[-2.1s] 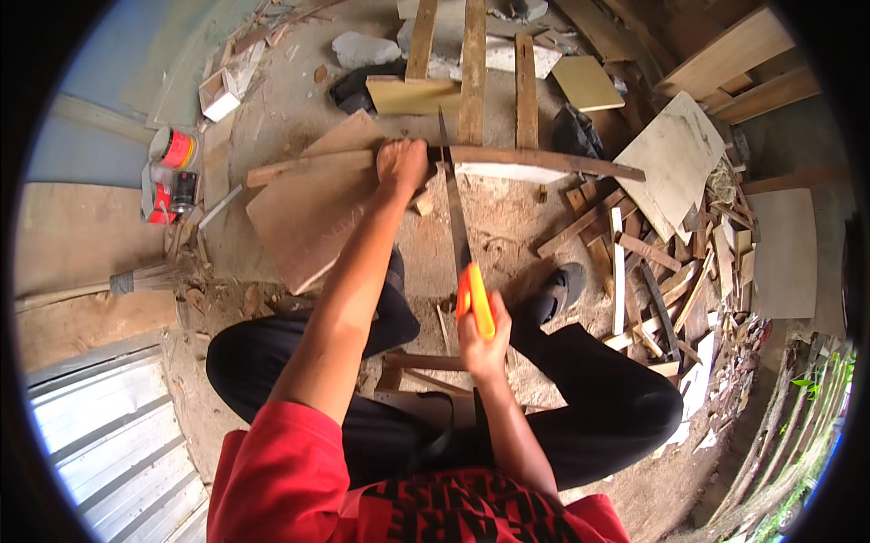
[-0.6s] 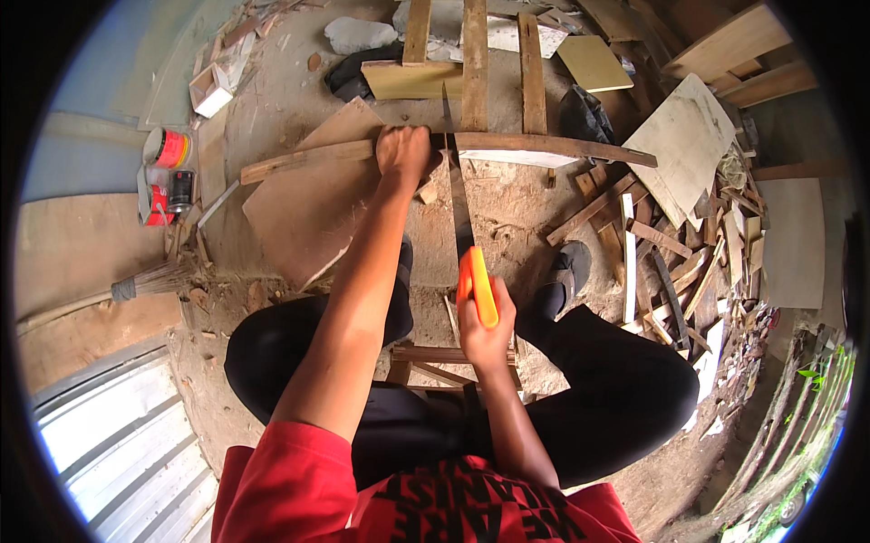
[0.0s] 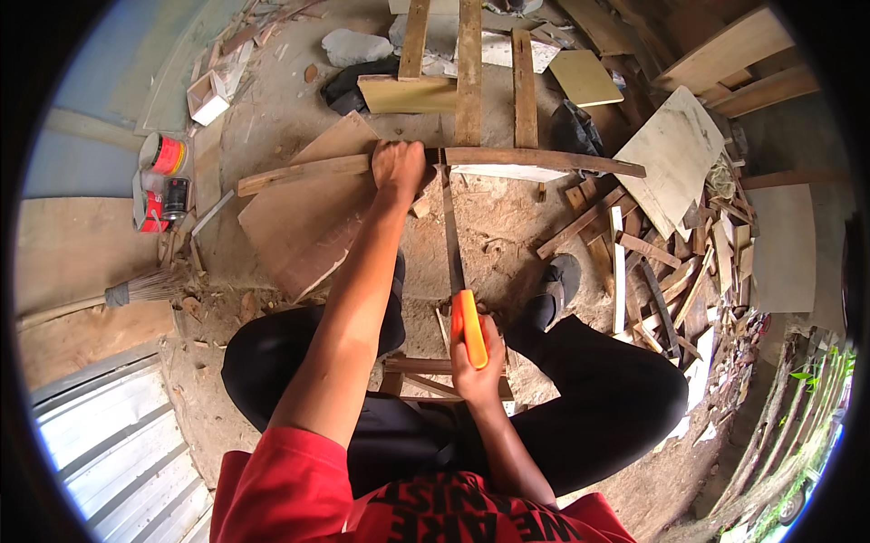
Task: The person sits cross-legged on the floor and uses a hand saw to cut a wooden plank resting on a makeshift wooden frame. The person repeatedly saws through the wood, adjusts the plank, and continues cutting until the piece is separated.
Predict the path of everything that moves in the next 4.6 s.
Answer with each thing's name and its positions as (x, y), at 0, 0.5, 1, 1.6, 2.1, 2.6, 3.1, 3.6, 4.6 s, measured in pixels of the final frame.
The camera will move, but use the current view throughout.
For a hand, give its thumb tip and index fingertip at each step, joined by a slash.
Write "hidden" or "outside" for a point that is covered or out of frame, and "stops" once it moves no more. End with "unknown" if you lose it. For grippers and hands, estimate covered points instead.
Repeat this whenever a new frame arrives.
orange-handled hand saw: (457, 269) (449, 259) (458, 258) (457, 262) (474, 263) (440, 258) (442, 258) (439, 259) (448, 263)
long narrow wooden plank: (442, 156) (438, 160) (439, 166) (445, 173) (452, 160) (436, 164) (428, 166) (427, 154) (421, 159)
low plywood-topped wooden bench: (315, 206) (315, 206) (314, 199) (293, 190) stops
left hand: (410, 152)/(412, 160) (423, 185)/(403, 144) (344, 236)/(334, 189) (331, 190)/(311, 171) (410, 168)/(410, 154) (395, 172)/(386, 158) (393, 171)/(388, 166) (389, 165)/(386, 161) (401, 169)/(399, 160)
right hand: (454, 341)/(461, 332) (448, 331)/(452, 326) (459, 321)/(463, 320) (456, 328)/(461, 326) (469, 324)/(468, 326) (441, 320)/(443, 326) (439, 321)/(445, 327) (434, 323)/(443, 331) (451, 324)/(454, 329)

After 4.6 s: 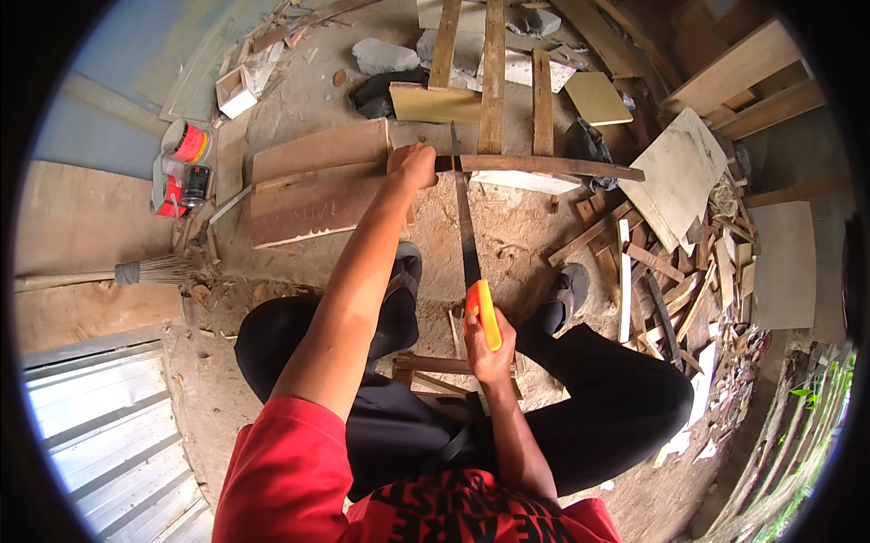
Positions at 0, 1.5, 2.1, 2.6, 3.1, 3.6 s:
orange-handled hand saw: (470, 258) (459, 259) (454, 221) (450, 199) (461, 216) (466, 255)
long narrow wooden plank: (449, 163) (438, 165) (437, 179) (441, 169) stops
left hand: (427, 173)/(424, 165) (424, 166)/(428, 173) (424, 196)/(418, 190) (425, 189)/(421, 186) (427, 169)/(427, 170) (426, 165)/(427, 173)
right hand: (470, 316)/(471, 322) (458, 329)/(459, 324) (456, 294)/(459, 281) (447, 259)/(454, 263) (460, 289)/(460, 293) (471, 322)/(469, 321)

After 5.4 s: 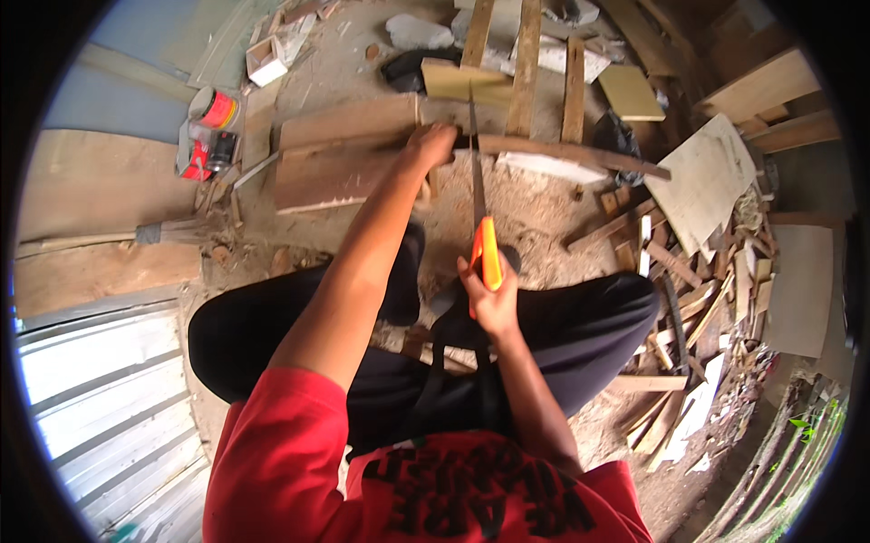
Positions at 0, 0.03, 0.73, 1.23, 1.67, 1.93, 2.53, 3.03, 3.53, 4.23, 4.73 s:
orange-handled hand saw: (480, 201) (477, 203) (481, 210) (478, 204) (481, 175) (477, 208) (484, 216) (485, 224) (480, 149) (485, 162) (482, 167)
right hand: (463, 265)/(470, 270) (462, 267)/(470, 270) (480, 272)/(487, 271) (479, 263)/(478, 285) (484, 229)/(480, 240) (479, 270)/(479, 282) (492, 276)/(492, 296) (487, 282)/(488, 301) (472, 212)/(473, 212) (487, 240)/(485, 253) (482, 243)/(481, 258)

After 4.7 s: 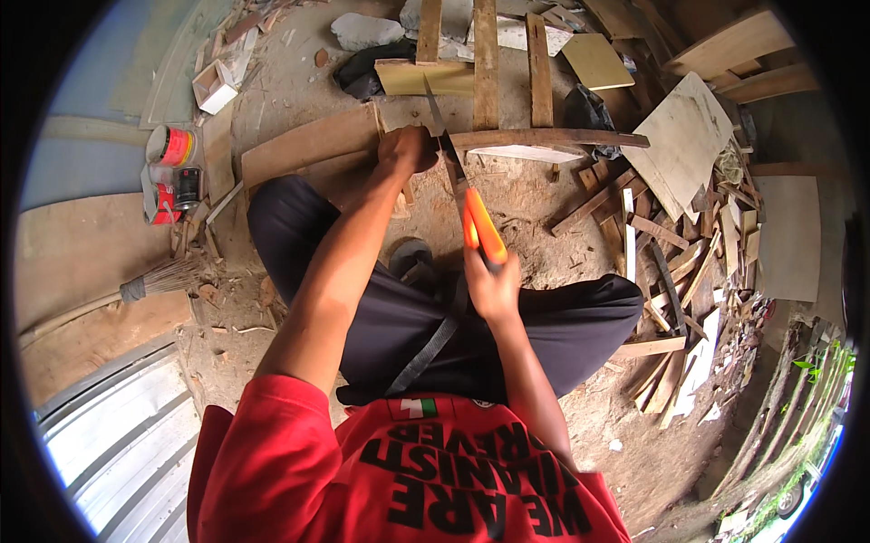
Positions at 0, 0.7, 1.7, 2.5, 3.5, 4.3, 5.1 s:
orange-handled hand saw: (458, 179) (461, 202) (457, 163) (478, 262) (505, 249) (506, 236) (509, 237)
long narrow wooden plank: (446, 143) (439, 140) (444, 140) (440, 147) (438, 134) (436, 120) (440, 119)
left hand: (425, 155)/(418, 148) (421, 150)/(415, 145) (426, 154)/(422, 149) (423, 153)/(417, 148) (406, 150)/(400, 144) (429, 131)/(417, 115) (413, 128)/(409, 112)
right hand: (469, 257)/(470, 271) (469, 272)/(471, 283) (468, 236)/(469, 249) (487, 337)/(485, 342) (505, 332)/(505, 335) (508, 317)/(504, 318) (510, 314)/(507, 318)

